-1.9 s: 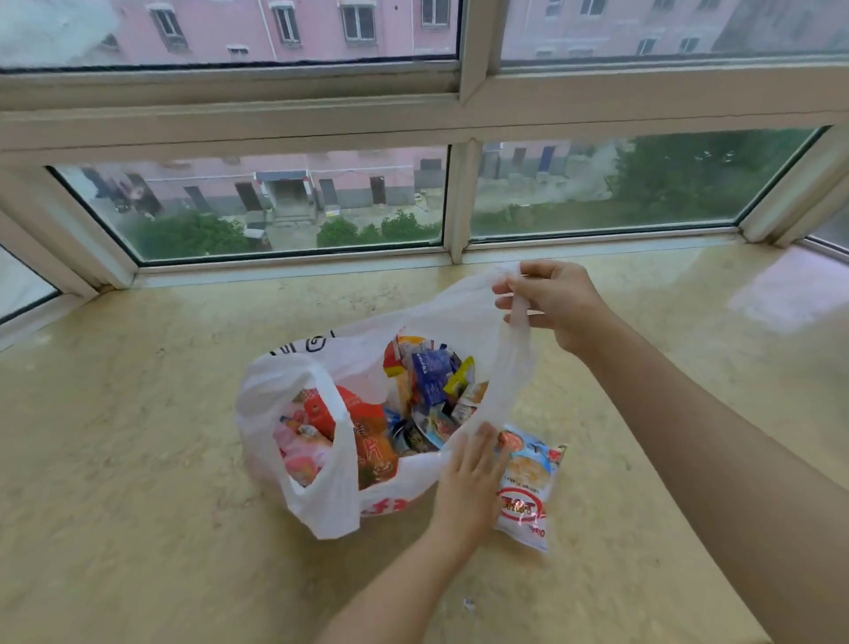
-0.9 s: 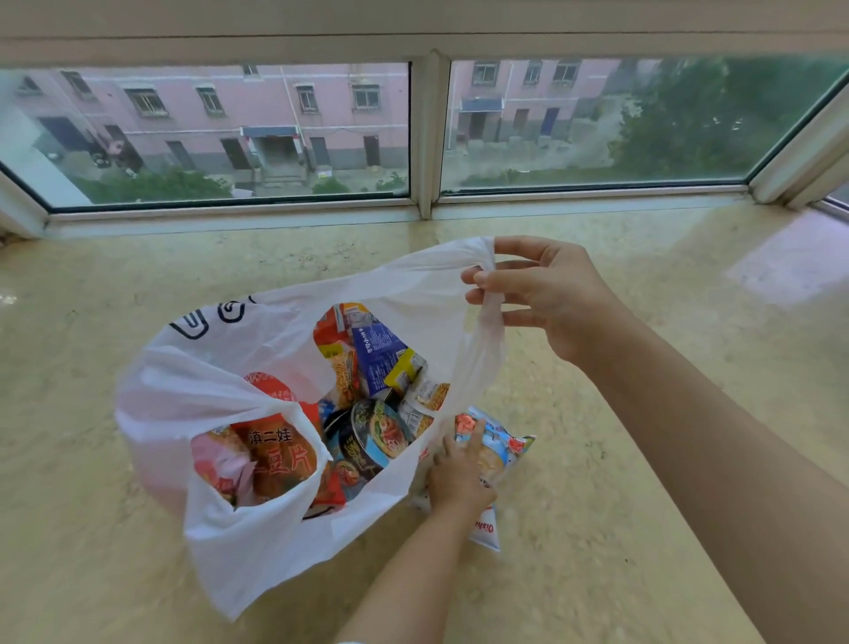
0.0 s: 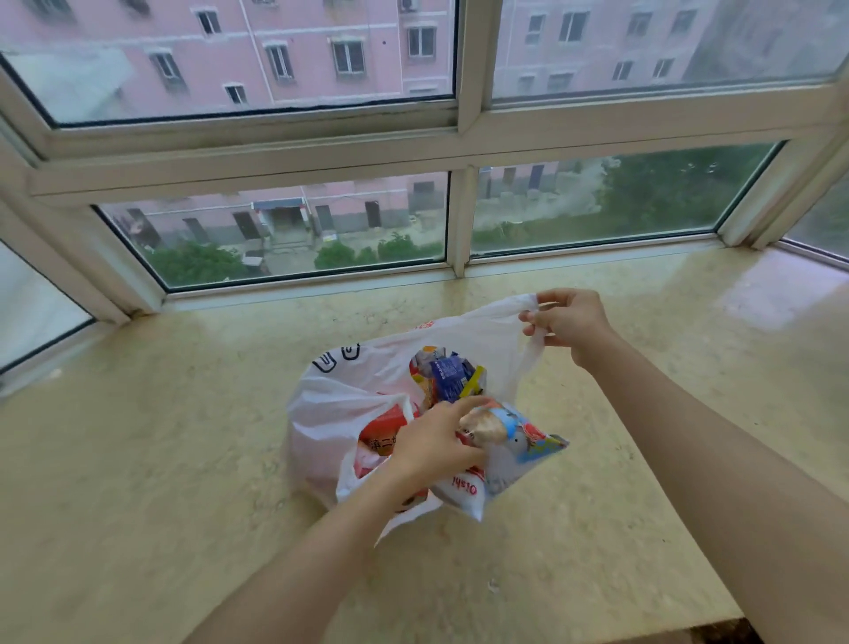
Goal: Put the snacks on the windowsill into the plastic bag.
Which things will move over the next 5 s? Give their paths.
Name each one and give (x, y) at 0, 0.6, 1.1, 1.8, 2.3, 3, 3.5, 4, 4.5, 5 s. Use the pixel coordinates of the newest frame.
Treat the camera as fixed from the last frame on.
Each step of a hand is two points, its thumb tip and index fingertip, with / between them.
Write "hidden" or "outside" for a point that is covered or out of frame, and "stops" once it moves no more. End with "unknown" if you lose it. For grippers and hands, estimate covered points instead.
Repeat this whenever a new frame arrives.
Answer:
white plastic bag of snacks: (391, 405) (375, 417) (371, 406) (385, 430) (371, 439) (342, 438) (337, 496) (317, 453) (308, 427) (321, 434)
white and blue Oishi snack packet: (497, 451) (453, 369) (423, 356) (428, 372) (420, 388) (396, 406) (377, 471) (353, 434) (353, 404) (354, 418)
left hand: (479, 450)/(492, 394) (448, 383)/(451, 338) (418, 399)/(434, 362) (383, 432)/(407, 407) (283, 471)/(275, 485) (234, 293)/(252, 291) (245, 387)/(264, 384) (220, 329)/(234, 335) (196, 267)/(207, 273) (241, 313)/(233, 301)
right hand: (526, 322)/(531, 305) (501, 334)/(507, 316) (486, 323)/(495, 309) (455, 342)/(459, 315) (448, 386)/(458, 358) (480, 281)/(480, 278) (434, 417)/(434, 411) (429, 340)/(421, 344) (444, 282)/(441, 288) (406, 307)/(416, 286)

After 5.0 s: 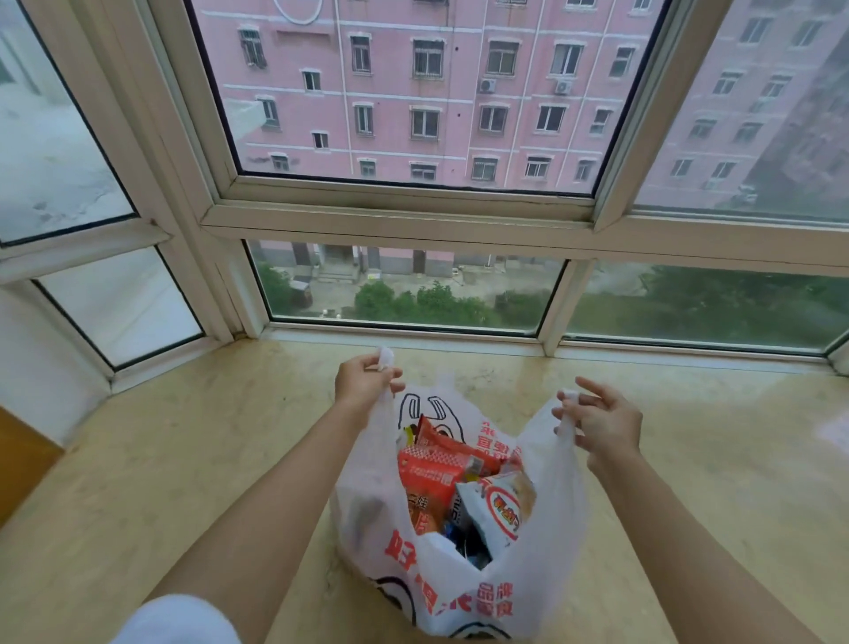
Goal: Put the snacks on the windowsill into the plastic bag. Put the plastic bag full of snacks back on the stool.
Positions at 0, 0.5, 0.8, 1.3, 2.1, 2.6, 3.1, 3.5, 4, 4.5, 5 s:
white plastic bag of snacks: (460, 518) (472, 541) (499, 597) outside hidden hidden hidden hidden hidden hidden hidden
white and blue Oishi snack packet: (499, 509) (516, 533) (543, 580) outside hidden hidden hidden hidden hidden hidden hidden
left hand: (394, 374)/(382, 359) (395, 408)/(394, 400) (397, 455)/(388, 443) outside unknown
right hand: (566, 404)/(575, 382) (587, 438)/(593, 409) (605, 468)/(604, 427) outside/(555, 607) unknown

